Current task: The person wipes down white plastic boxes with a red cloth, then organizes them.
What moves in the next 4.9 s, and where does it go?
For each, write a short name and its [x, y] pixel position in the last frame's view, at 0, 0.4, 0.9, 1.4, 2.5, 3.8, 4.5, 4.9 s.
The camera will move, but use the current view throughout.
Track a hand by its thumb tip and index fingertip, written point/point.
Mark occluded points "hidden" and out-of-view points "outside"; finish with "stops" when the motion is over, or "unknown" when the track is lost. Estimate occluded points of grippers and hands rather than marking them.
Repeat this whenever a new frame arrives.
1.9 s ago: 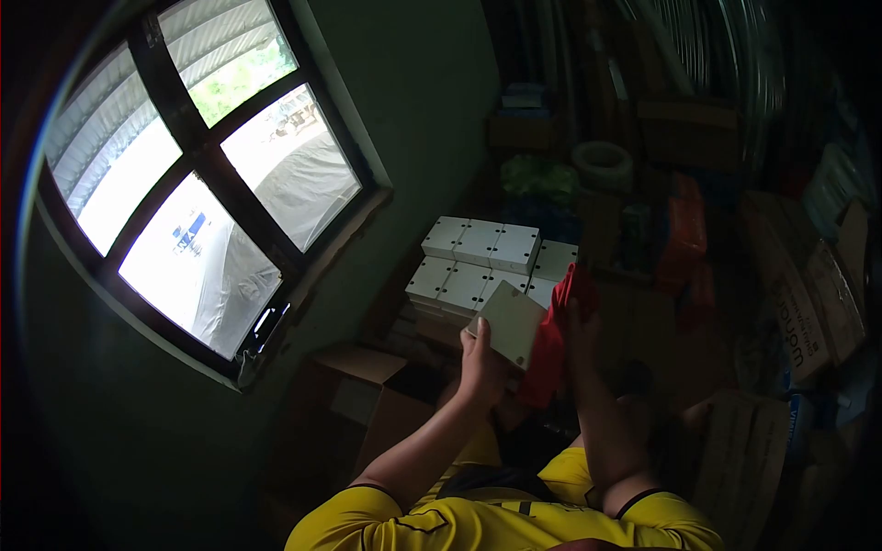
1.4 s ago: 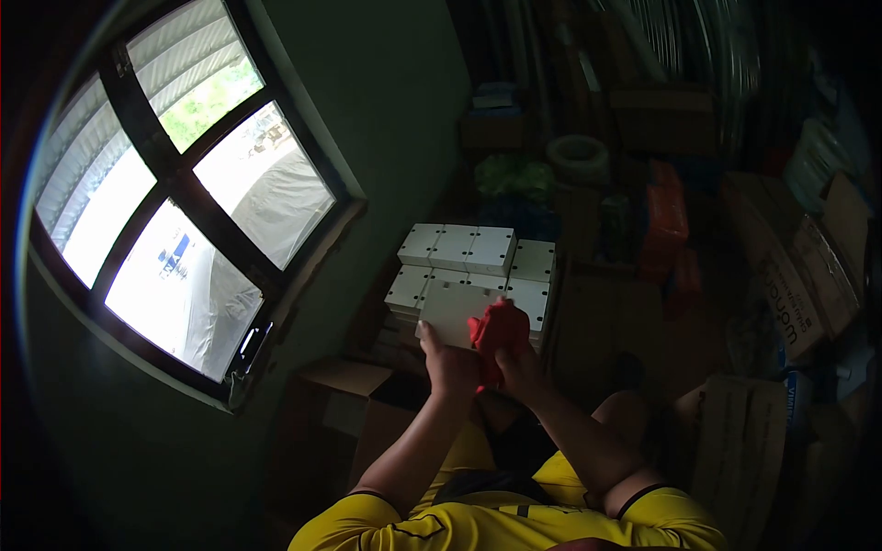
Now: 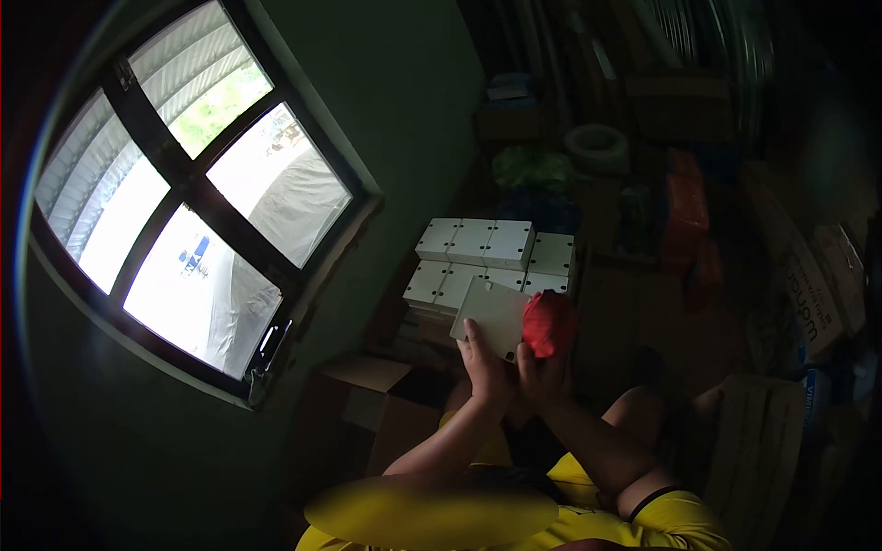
white plastic box: [492, 320] [488, 330] [507, 341] [521, 375] [501, 360] [510, 360] [519, 375] [502, 375]
red cloth: [549, 322] [554, 321] [542, 303] [559, 300] [540, 314] [532, 327] [562, 315] [539, 336]
left hand: [468, 324]/[478, 314] [461, 334]/[473, 322] [476, 319]/[479, 309] [505, 350]/[496, 321] [481, 326]/[493, 320] [497, 326]/[501, 314] [503, 349]/[496, 320] [504, 354]/[502, 329]
right hand: [530, 341]/[544, 307] [543, 341]/[548, 312] [553, 319]/[544, 308] [549, 330]/[553, 317] [544, 341]/[544, 314] [550, 330]/[553, 305] [568, 331]/[570, 307] [536, 356]/[539, 319]

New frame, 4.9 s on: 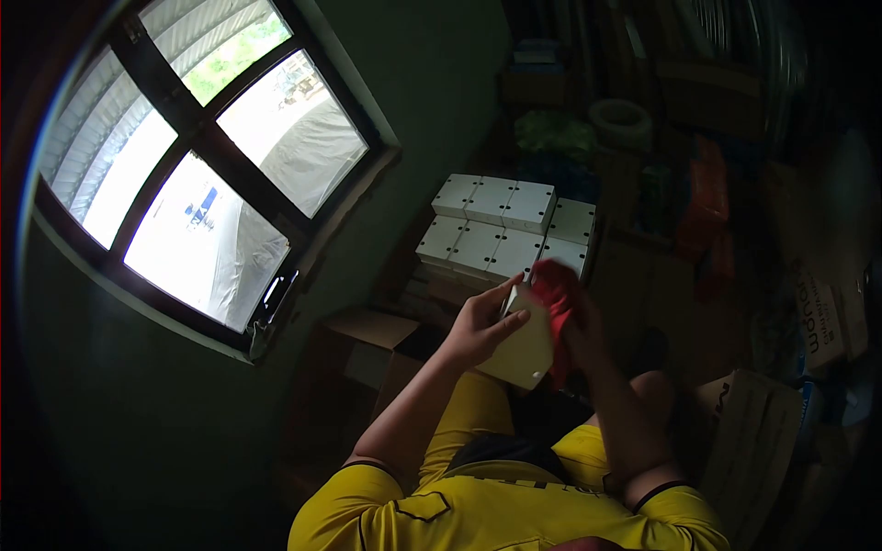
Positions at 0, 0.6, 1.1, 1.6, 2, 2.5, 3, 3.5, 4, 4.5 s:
white plastic box: [518, 340] [535, 304] [522, 315] [511, 304] [555, 333] [571, 336] [560, 299] [592, 282] [594, 206] [577, 216]
red cloth: [558, 303] [577, 317] [554, 346] [514, 331] [590, 300] [613, 284] [592, 344] [610, 327] [663, 290] [641, 273]
left hand: [524, 318]/[522, 292] [492, 307]/[498, 282] [494, 288]/[497, 269] [470, 284]/[492, 278] [537, 309]/[547, 292] [560, 310]/[570, 293] [563, 286]/[532, 246] [590, 326]/[614, 236] [588, 229]/[621, 184] [570, 233]/[600, 197]
right hand: [554, 324]/[559, 285] [589, 281]/[578, 271] [563, 306]/[566, 284] [506, 350]/[509, 320] [568, 322]/[579, 290] [612, 293]/[620, 263] [601, 280]/[588, 262] [637, 272]/[620, 246] [692, 247]/[684, 231] [664, 236]/[656, 223]

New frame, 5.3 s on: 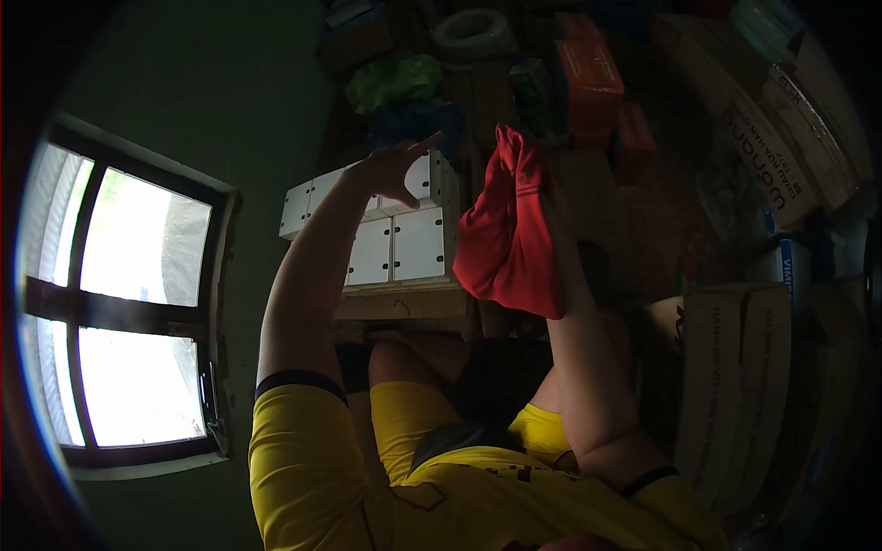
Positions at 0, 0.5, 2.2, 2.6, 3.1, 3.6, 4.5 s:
red cloth: [510, 234] [508, 234] [511, 245] [533, 256] [539, 254] [549, 249] [438, 333]
white plastic box: hidden hidden [348, 404] [357, 412] [378, 440] [350, 448] [251, 424]
left hand: [412, 205]/[439, 133] [410, 209]/[425, 126] [368, 425]/[360, 403] [377, 445]/[366, 422] [381, 464]/[367, 449] [352, 467]/[354, 455] [241, 448]/[238, 425]
right hand: [519, 183]/[511, 163] [517, 178]/[502, 159] [491, 243]/[486, 220] [511, 246]/[516, 221] [515, 247]/[520, 221] [527, 253]/[530, 232] [468, 293]/[417, 277]

